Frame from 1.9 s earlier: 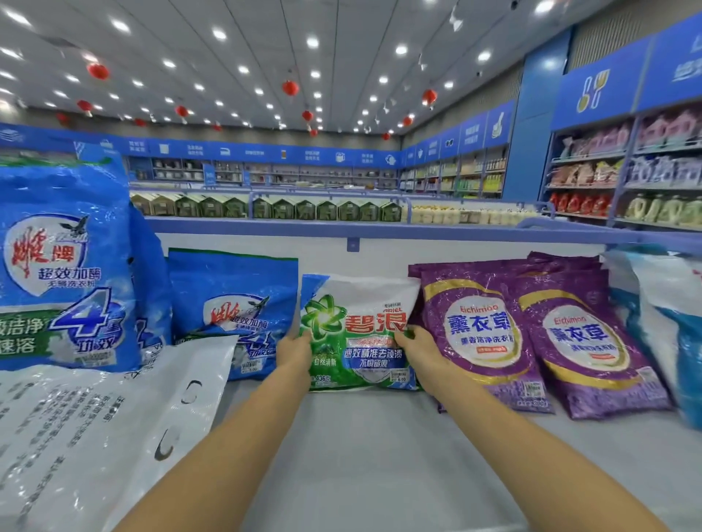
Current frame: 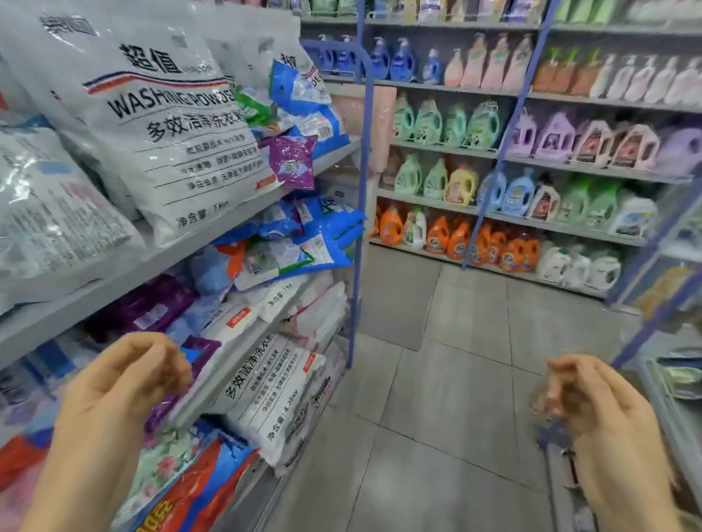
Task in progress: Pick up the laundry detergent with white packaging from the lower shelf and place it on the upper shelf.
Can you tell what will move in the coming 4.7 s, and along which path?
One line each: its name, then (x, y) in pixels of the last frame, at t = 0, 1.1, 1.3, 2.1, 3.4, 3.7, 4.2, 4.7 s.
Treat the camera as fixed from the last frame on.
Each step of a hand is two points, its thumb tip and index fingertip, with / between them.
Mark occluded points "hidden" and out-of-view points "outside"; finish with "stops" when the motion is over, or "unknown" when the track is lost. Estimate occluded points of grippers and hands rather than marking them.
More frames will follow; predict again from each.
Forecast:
purple lavender detergent bag: (288, 161) (288, 161) (290, 159) (272, 86) (297, 132) (290, 185) outside hidden
right hand: (577, 357)/(545, 362) (331, 162)/(322, 149) (311, 199)/(293, 185) (286, 23)/(287, 29) (315, 117)/(301, 134) (285, 170)/(277, 184) (157, 450)/(200, 508) unknown

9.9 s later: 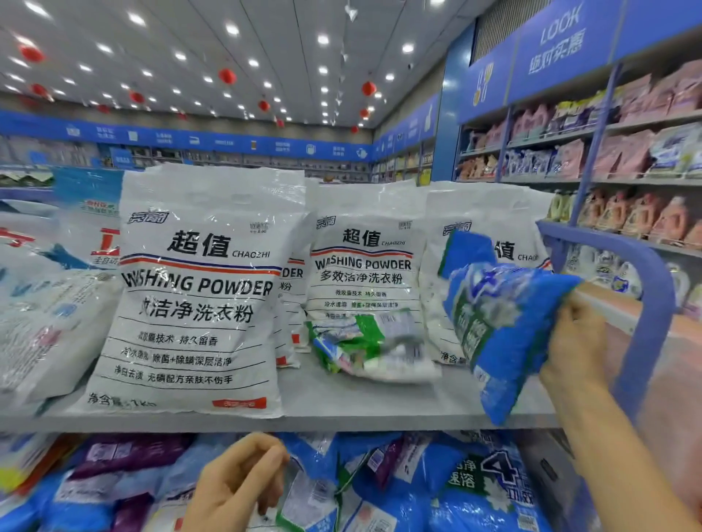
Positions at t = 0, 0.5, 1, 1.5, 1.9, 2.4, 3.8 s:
blue Diao detergent bag: (499, 320) (389, 328) (355, 357) (261, 332) (156, 345) outside outside
left hand: (282, 459)/(284, 476) (368, 361)/(389, 358) (301, 443)/(302, 396) (189, 405)/(198, 386) (63, 410)/(61, 424) outside outside
right hand: (552, 287)/(541, 283) (470, 317)/(437, 303) (422, 253)/(411, 264) (314, 325)/(307, 330) (239, 324)/(221, 331) outside outside

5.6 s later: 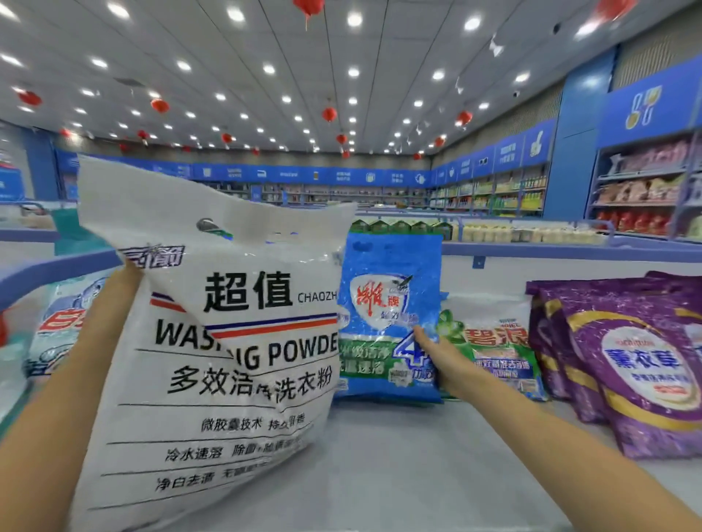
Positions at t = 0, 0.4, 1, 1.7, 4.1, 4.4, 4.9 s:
blue Diao detergent bag: (386, 316) (377, 331) hidden hidden hidden hidden hidden
white Chaozhi washing powder bag: hidden hidden (378, 331) (407, 347) outside outside outside
right hand: (409, 329)/(406, 340) (374, 293)/(379, 278) (453, 250)/(444, 264) (505, 286)/(487, 295) unknown

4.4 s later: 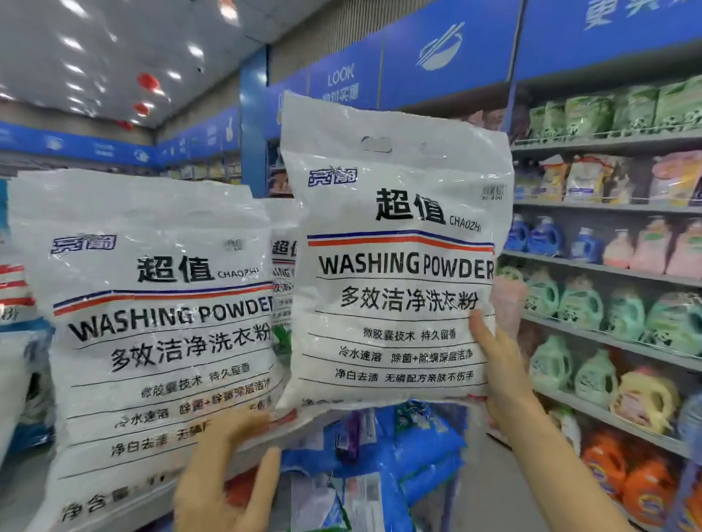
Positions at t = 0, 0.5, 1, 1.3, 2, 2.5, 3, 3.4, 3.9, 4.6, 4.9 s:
white Chaozhi washing powder bag: (395, 263) (374, 226) (353, 238) (297, 277) (290, 257) (290, 257) (290, 257) (290, 257) (290, 257) (290, 257) hidden
green and white Ariel detergent bag: (282, 340) (349, 349) (413, 351) (401, 361) (360, 330) (350, 332) (358, 324) (357, 321) (369, 319) outside hidden
left hand: (286, 426)/(284, 422) (362, 363)/(354, 320) (390, 348)/(397, 331) (387, 328)/(381, 325) (363, 287)/(348, 302) (320, 296)/(303, 299) (329, 275)/(307, 273) (325, 287)/(322, 308) (348, 330)/(329, 339) outside unknown
right hand: (469, 313)/(450, 313) (426, 247)/(416, 255) (403, 253)/(397, 259) (365, 283)/(350, 288) (384, 282)/(374, 291) (369, 282)/(364, 290) (379, 278)/(376, 287) (382, 278)/(377, 286) (401, 264)/(396, 278) (177, 330)/(166, 368) unknown

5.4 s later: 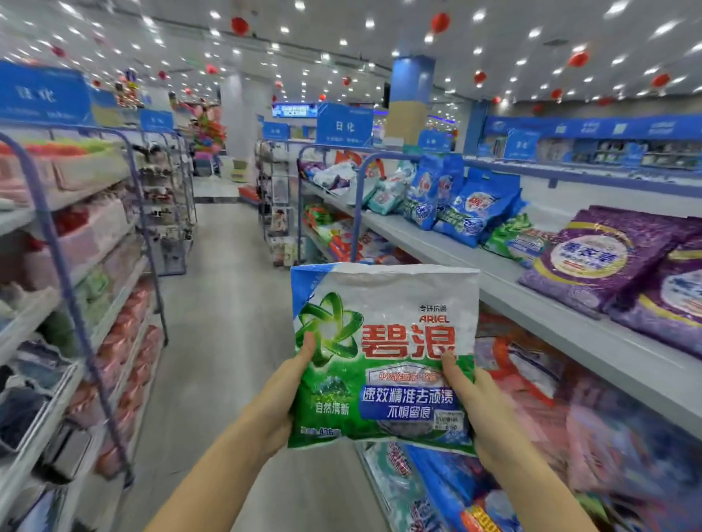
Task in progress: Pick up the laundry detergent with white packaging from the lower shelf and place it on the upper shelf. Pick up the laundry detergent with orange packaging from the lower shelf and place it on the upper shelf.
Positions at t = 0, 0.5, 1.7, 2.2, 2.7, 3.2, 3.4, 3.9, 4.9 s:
green and white Ariel detergent bag: (384, 356) (436, 234) (516, 235) (513, 229) stops
blue Diao detergent bag: (424, 192) (424, 192) (424, 192) (424, 192) (431, 195) (437, 199) (438, 197) (427, 191) (427, 191)
left hand: (321, 336)/(351, 349) (396, 212)/(405, 229) (500, 219)/(501, 229) (404, 195)/(406, 196) (416, 185)/(424, 198) (418, 188)/(419, 204) (415, 188)/(417, 204) (410, 185)/(414, 184) (377, 275)/(377, 273)
right hand: (436, 358)/(425, 360) (461, 230)/(456, 238) (538, 235)/(558, 232) (436, 205)/(447, 206) (449, 169)/(446, 178) (465, 174)/(464, 180) (468, 176)/(465, 185) (461, 178)/(458, 174) (437, 333)/(434, 321)

